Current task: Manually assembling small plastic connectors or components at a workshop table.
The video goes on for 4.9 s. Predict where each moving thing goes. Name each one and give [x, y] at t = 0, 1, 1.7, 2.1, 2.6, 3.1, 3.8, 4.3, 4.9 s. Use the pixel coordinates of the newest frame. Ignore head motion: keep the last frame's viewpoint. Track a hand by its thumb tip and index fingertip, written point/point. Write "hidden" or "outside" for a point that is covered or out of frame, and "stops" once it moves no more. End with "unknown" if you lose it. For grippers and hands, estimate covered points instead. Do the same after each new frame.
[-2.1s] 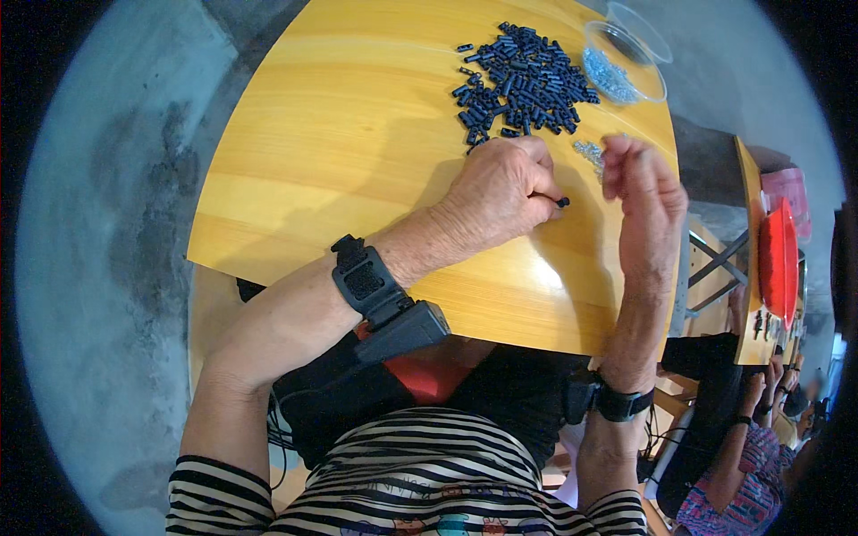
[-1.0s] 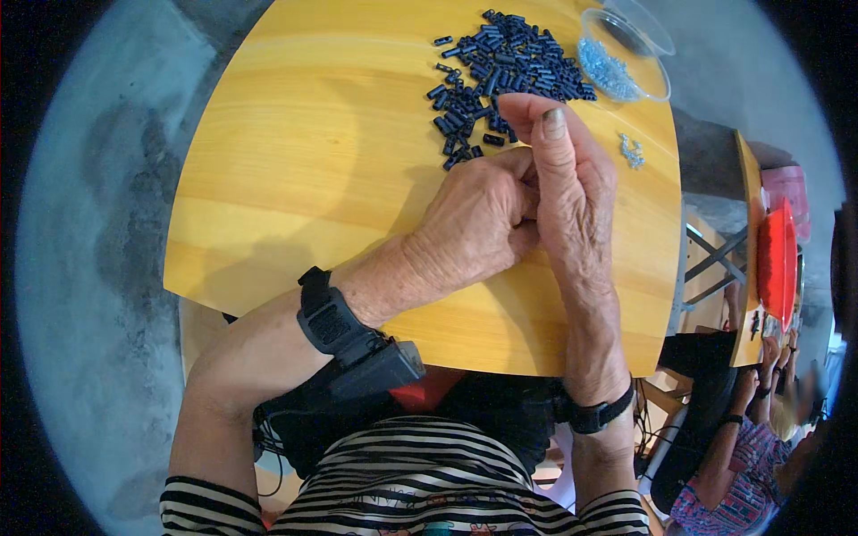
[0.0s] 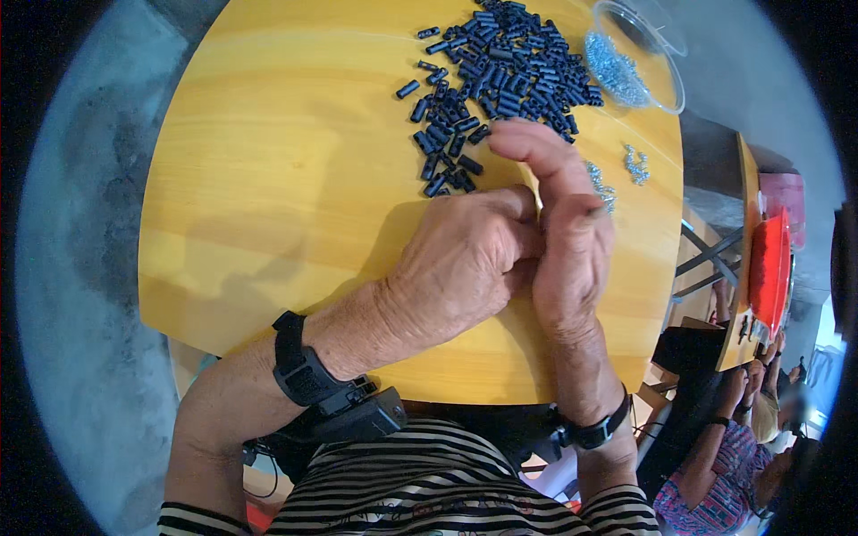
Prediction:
dark blue plastic connector: hidden [577, 259] [561, 261] [559, 260] [560, 258] hidden hidden hidden hidden
left hand: [528, 265]/[530, 255] [565, 263]/[567, 248] [550, 268]/[544, 257] [547, 266]/[540, 259] [546, 268]/[544, 256] [549, 269]/[547, 256] [537, 278]/[548, 265] [551, 272]/[548, 253] [548, 275]/[541, 240]
right hand: [583, 198]/[511, 152] [590, 255]/[588, 248] [568, 258]/[571, 251] [564, 264]/[571, 252] [714, 225]/[667, 190] [615, 161]/[537, 139] [582, 189]/[509, 160] [558, 192]/[502, 158] [548, 206]/[500, 154]

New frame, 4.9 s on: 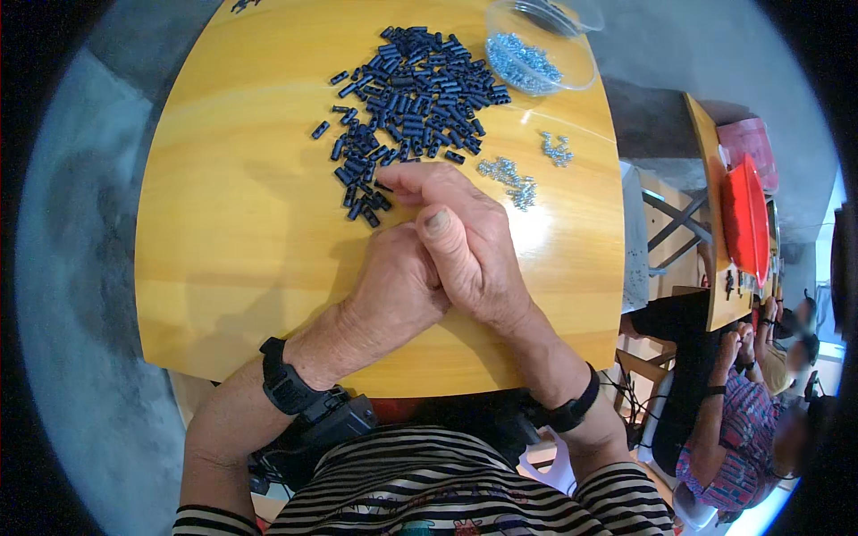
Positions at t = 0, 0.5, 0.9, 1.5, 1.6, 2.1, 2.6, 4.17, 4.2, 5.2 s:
dark blue plastic connector: [319, 130] [319, 130] [319, 130] [319, 130] [319, 130] [301, 124] hidden [464, 240] [465, 240] [462, 233]
left hand: [474, 272]/[462, 242] [476, 265]/[476, 254] [482, 267]/[474, 266] [486, 272]/[483, 275] [495, 273]/[495, 268] [326, 107]/[322, 99] [328, 127]/[320, 118] [460, 253]/[468, 235] [460, 254]/[467, 236] [455, 251]/[461, 228]
right hand: [422, 214]/[397, 176] [464, 238]/[468, 203] [478, 278]/[492, 240] [496, 272]/[500, 246] [528, 270]/[530, 244] [660, 249]/[667, 233] [601, 257]/[601, 238] [554, 205]/[554, 196] [550, 208]/[550, 198] [527, 206]/[527, 197]

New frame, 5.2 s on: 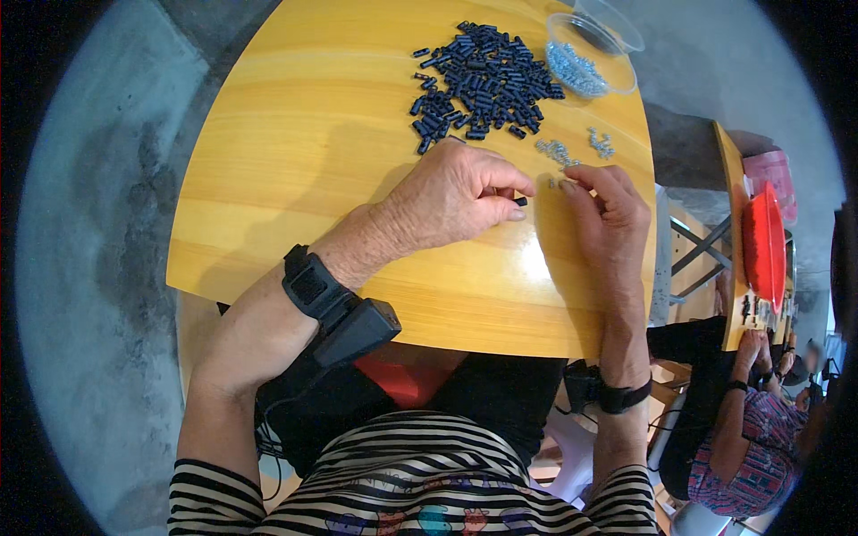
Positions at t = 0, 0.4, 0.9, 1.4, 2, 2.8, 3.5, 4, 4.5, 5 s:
dark blue plastic connector: [519, 201] [519, 200] [526, 192] [533, 189] [533, 186] [541, 195] [536, 195] [542, 204] stops
left hand: [513, 213]/[520, 193] [511, 209]/[518, 196] [518, 200]/[524, 189] [524, 182]/[530, 172] [525, 189]/[532, 182] [531, 193]/[531, 194] [533, 200]/[532, 193] [536, 211]/[536, 204] stops
right hand: [577, 186]/[578, 177] [553, 184]/[558, 185] [563, 186]/[555, 177] [560, 200]/[559, 179] [538, 208]/[545, 196] [549, 201]/[555, 194] [568, 201]/[567, 193] [553, 210]/[556, 198] [548, 215]/[554, 205] [542, 215]/[547, 206]

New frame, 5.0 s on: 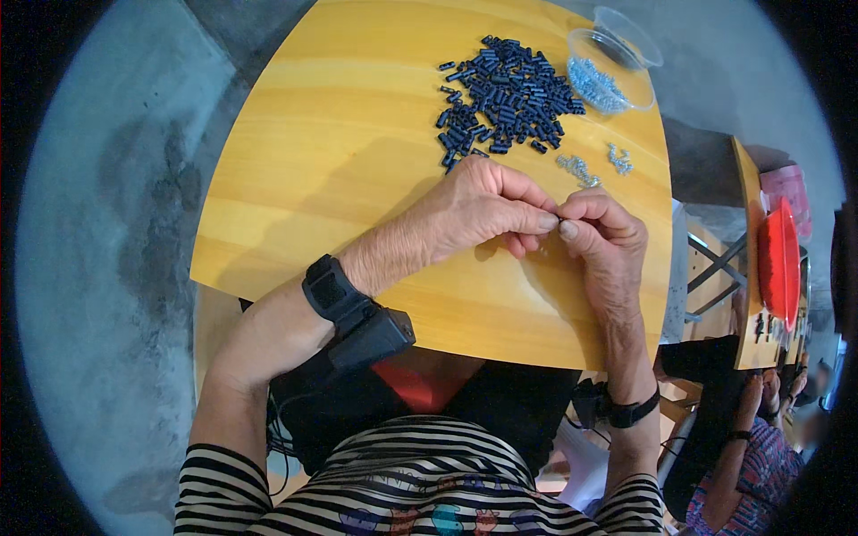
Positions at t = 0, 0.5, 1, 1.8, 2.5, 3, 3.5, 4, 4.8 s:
right hand: [559, 229]/[564, 220] [568, 216]/[565, 204] [567, 212]/[566, 202] [565, 216]/[566, 211] [563, 224]/[564, 218] [566, 216]/[567, 210] stops

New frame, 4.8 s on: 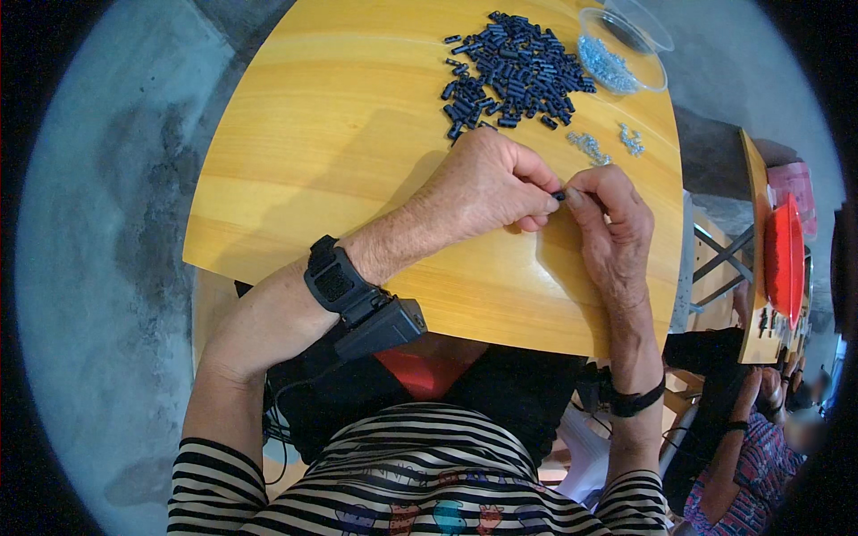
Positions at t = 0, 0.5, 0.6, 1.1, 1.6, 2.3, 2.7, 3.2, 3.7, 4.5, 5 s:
left hand: [554, 200]/[551, 194] [555, 195]/[554, 191] [558, 196]/[555, 192] [556, 200]/[553, 194] [560, 186]/[556, 183] [560, 185]/[556, 182] [562, 186]/[556, 184] [560, 186]/[555, 185] [558, 187]/[555, 185] [555, 190]/[553, 187] [566, 184]/[561, 180]

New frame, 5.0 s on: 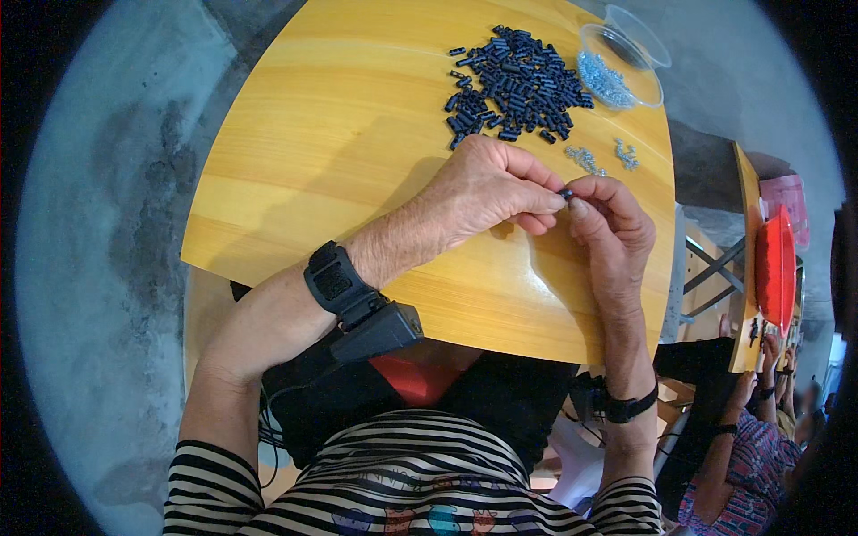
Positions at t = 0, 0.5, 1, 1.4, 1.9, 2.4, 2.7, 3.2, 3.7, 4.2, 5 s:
left hand: [563, 198]/[558, 194] [562, 208]/[561, 199] [559, 205]/[561, 192] [557, 209]/[559, 197] [555, 204]/[566, 182] [562, 217]/[574, 185] [566, 182]/[564, 187] [570, 194]/[568, 201] [568, 206]/[564, 195] [560, 202]/[561, 190] [556, 209]/[557, 205]

